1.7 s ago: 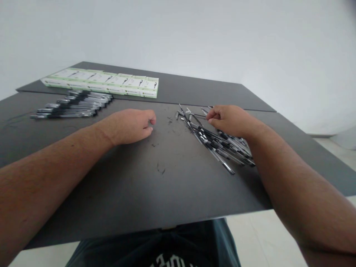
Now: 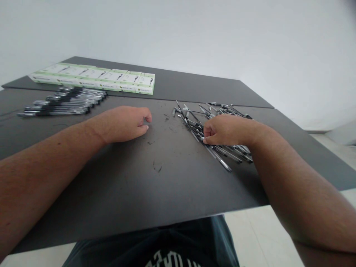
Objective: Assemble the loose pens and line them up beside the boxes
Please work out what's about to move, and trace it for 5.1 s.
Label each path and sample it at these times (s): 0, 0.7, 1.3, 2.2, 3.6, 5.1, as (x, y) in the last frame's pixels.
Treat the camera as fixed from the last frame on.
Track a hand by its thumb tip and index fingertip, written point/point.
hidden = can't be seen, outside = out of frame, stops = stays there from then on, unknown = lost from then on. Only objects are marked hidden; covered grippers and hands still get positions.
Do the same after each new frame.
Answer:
thin ink refill: hidden (189, 136) (170, 131) (168, 131) (160, 145) (161, 108)
left hand: (144, 128)/(148, 122) (145, 128)/(148, 122) (145, 128)/(148, 123) (158, 136)/(171, 138) (141, 134)/(150, 129) (143, 107)/(142, 105)
right hand: (207, 140)/(210, 142) (201, 147)/(206, 145) (204, 143)/(206, 145) (196, 115)/(193, 116) (193, 122)/(190, 121) (197, 120)/(191, 119)

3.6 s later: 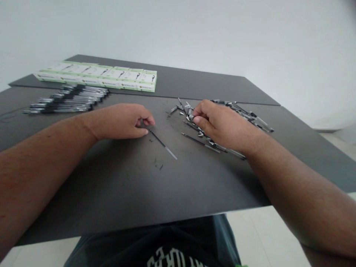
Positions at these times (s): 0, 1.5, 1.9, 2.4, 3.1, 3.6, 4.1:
thin ink refill: (161, 142) (163, 105) (168, 108) (170, 111) (171, 112) (173, 125) (175, 127)
clear pen barrel with black grip: hidden (197, 116) (202, 113) (202, 114) (202, 116) (187, 126) (186, 128)
left hand: (143, 132)/(151, 127) (144, 104)/(143, 102) (146, 106)/(147, 105) (149, 108)/(148, 108) (150, 108)/(150, 109) (166, 125)/(167, 124) (170, 132)/(174, 126)
right hand: (195, 119)/(192, 119) (199, 117)/(193, 117) (201, 115)/(193, 114) (200, 117)/(192, 115) (199, 117)/(191, 117) (189, 128)/(182, 126) (188, 131)/(181, 129)

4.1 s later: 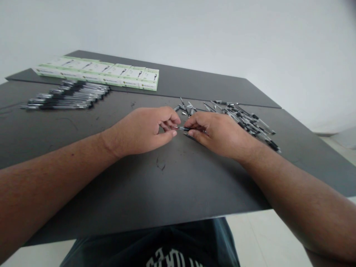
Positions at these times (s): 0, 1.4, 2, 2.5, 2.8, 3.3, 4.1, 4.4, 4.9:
left hand: (172, 133)/(177, 127) (171, 132)/(170, 134) stops

